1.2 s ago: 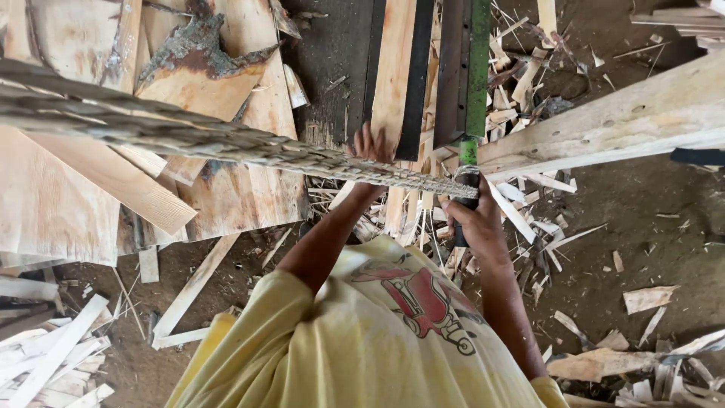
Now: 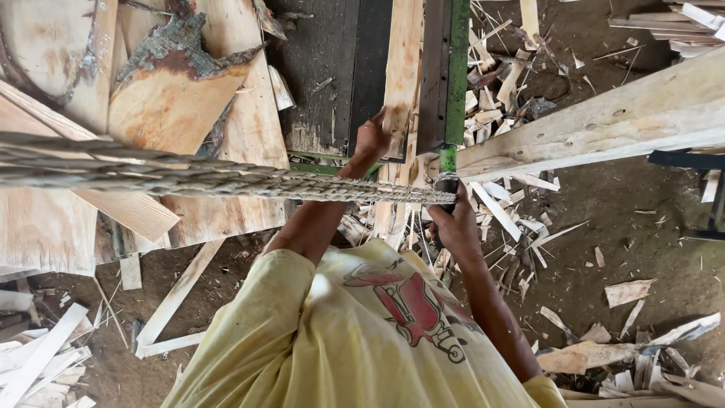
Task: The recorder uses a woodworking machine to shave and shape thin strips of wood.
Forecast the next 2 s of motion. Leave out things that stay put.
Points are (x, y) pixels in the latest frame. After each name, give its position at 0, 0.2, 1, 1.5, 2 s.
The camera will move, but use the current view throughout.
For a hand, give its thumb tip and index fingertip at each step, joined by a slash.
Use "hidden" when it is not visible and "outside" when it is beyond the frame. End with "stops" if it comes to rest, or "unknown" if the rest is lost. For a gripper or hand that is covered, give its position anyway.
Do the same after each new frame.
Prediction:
thin pale wood strip: (403, 75) (406, 77) (407, 104) (403, 86) (407, 84)
green cutter blade lever with black handle: (454, 100) (456, 102) (435, 128) (448, 110) (452, 99)
left hand: (392, 135)/(384, 104) (390, 133)/(386, 105) (406, 135)/(393, 110) (391, 131)/(381, 103) (390, 170)/(390, 157)
right hand: (429, 207)/(443, 181) (433, 208)/(447, 180) (416, 219)/(429, 202) (427, 200)/(441, 190) (427, 203)/(442, 192)

